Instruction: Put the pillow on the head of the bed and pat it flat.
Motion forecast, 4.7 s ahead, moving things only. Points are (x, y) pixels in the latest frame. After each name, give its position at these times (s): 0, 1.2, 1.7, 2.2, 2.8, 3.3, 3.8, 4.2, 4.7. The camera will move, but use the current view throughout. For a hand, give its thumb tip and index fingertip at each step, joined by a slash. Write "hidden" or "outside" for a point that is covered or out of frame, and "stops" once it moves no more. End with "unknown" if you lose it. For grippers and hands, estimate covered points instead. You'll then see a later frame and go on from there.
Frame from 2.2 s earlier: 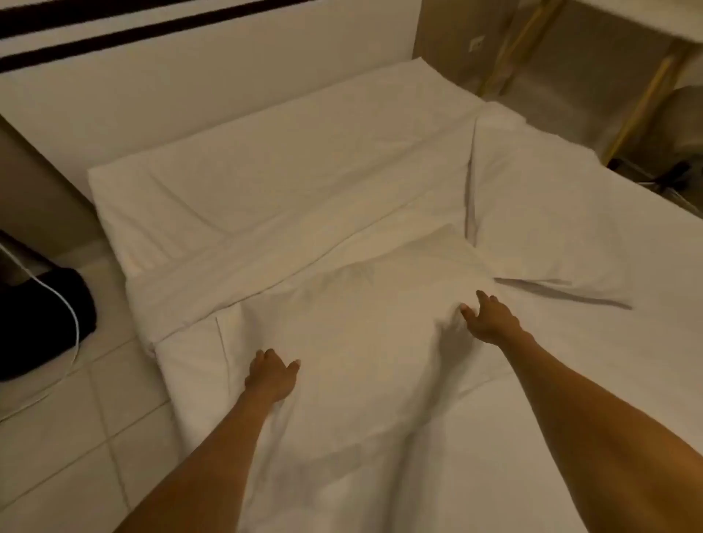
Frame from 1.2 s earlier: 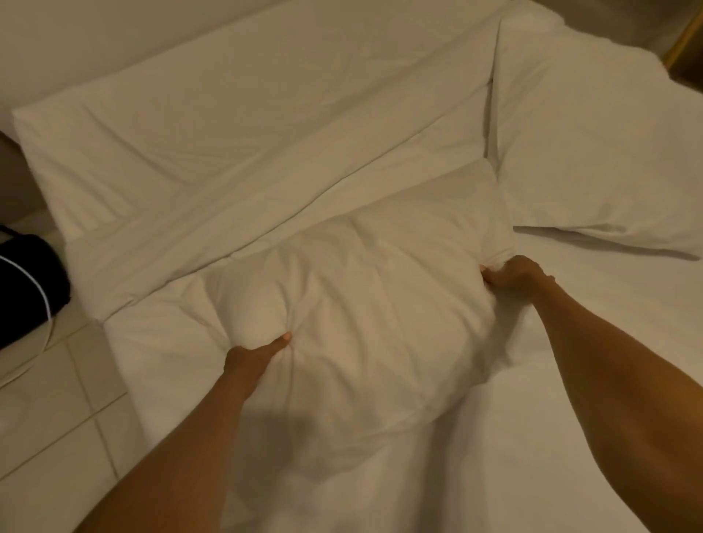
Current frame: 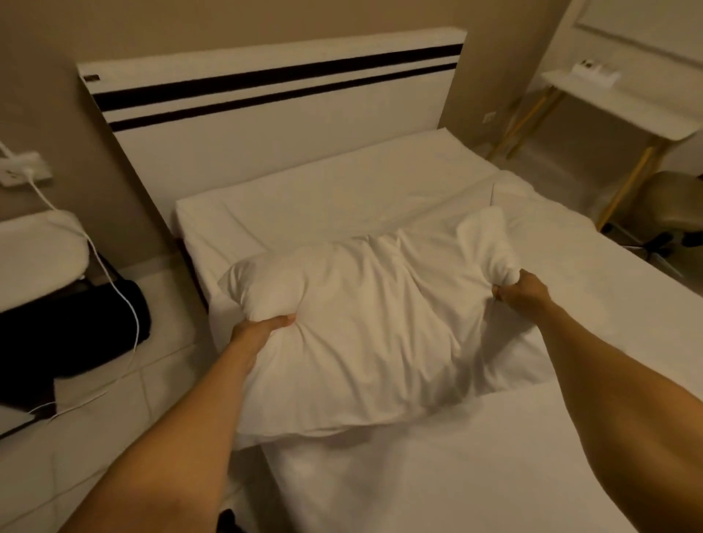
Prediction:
white pillow: (379, 330) (260, 211) (259, 194) (271, 198) (280, 202) (278, 207) stops
left hand: (299, 309)/(264, 317) (179, 180)/(158, 196) (186, 162)/(171, 184) (211, 177)/(198, 190) (232, 192)/(221, 198) (231, 193)/(207, 202) (247, 164)/(242, 158) (244, 171)/(231, 165) (254, 175)/(245, 177)
right hand: (490, 291)/(510, 278) (330, 162)/(348, 158) (315, 146)/(332, 145) (316, 147)/(332, 143) (328, 159)/(334, 159) (329, 170)/(338, 166) (271, 156)/(272, 151) (288, 164)/(291, 159) (290, 160)/(294, 155)

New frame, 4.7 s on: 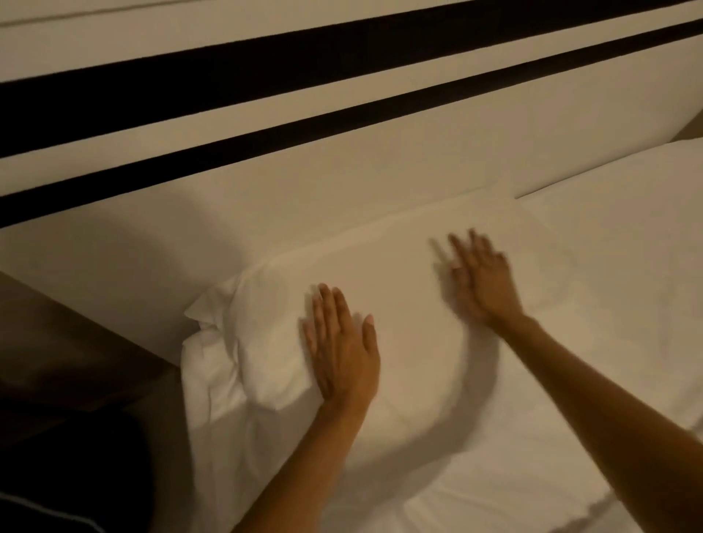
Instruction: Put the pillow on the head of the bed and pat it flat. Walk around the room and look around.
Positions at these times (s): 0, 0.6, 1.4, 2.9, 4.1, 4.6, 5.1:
left hand: (366, 315)/(337, 301) (287, 442)/(251, 430) (260, 319)/(231, 297) unknown
right hand: (455, 262)/(455, 238) (573, 311)/(589, 285) (597, 323)/(613, 301) unknown

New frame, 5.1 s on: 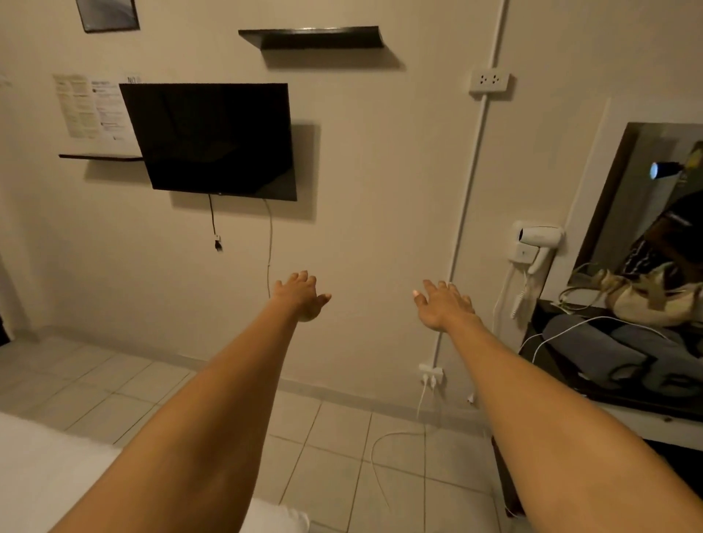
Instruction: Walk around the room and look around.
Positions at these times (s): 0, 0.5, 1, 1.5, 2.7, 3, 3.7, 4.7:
left hand: (327, 294)/(310, 274) (360, 256)/(342, 244) (318, 240)/(301, 231) (253, 237)/(234, 232) (34, 222)/(4, 217) (5, 226)/outside outside outside
right hand: (416, 291)/(428, 279) (422, 245)/(427, 237) (366, 229)/(368, 223) (292, 224)/(291, 219) (88, 210)/(86, 207) (57, 213)/(57, 210) outside outside

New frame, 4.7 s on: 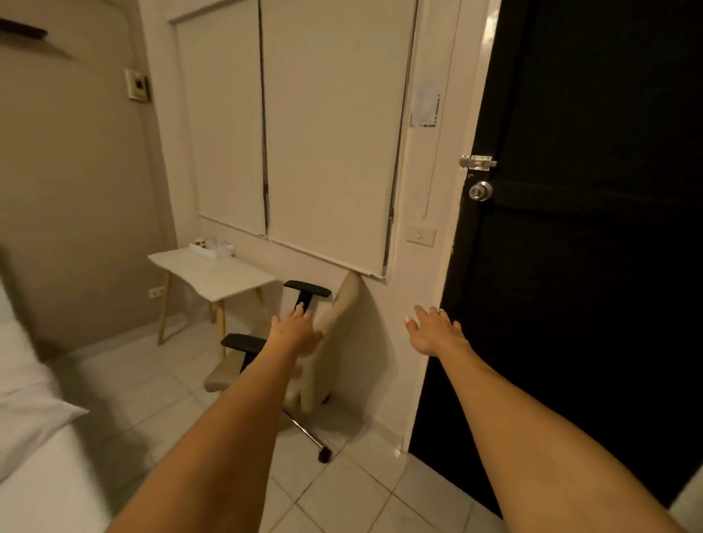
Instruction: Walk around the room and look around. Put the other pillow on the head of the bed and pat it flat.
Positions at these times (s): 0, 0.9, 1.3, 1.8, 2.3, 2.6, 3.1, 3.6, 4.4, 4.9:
white pillow: (24, 429) (24, 429) (24, 429) (24, 429) (24, 429) (24, 429) (24, 429) (24, 429) outside outside
left hand: (324, 329)/(308, 308) (171, 292)/(149, 285) (114, 291)/(88, 287) (25, 313)/outside outside outside outside outside outside outside
right hand: (408, 318)/(418, 305) (228, 270)/(232, 264) (172, 266)/(177, 264) (90, 279)/(91, 276) outside outside outside outside outside outside

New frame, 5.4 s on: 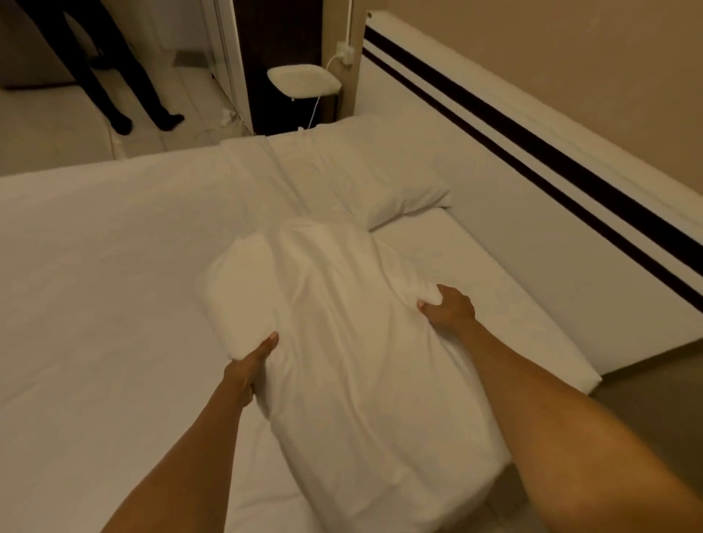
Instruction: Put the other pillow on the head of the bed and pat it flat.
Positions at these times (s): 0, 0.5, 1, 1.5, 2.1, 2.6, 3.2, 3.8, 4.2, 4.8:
white pillow: (357, 368) (445, 321) (486, 302) (487, 295) (480, 308) stops
left hand: (277, 329)/(246, 351) (392, 283)/(356, 306) (448, 268)/(412, 287) (450, 268)/(427, 272) (432, 278)/(411, 283) (481, 252)/(476, 235) (463, 247)/(459, 234) (491, 268)/(494, 256) (453, 260)/(453, 245) (472, 278)/(470, 264)
right hand: (418, 302)/(426, 292) (505, 264)/(508, 262) (542, 259)/(542, 256) (535, 252)/(538, 250) (528, 265)/(535, 258) (511, 269)/(521, 260) (533, 302)/(546, 299) (493, 283)/(502, 273) (516, 311)/(526, 309) (466, 295)/(472, 290)

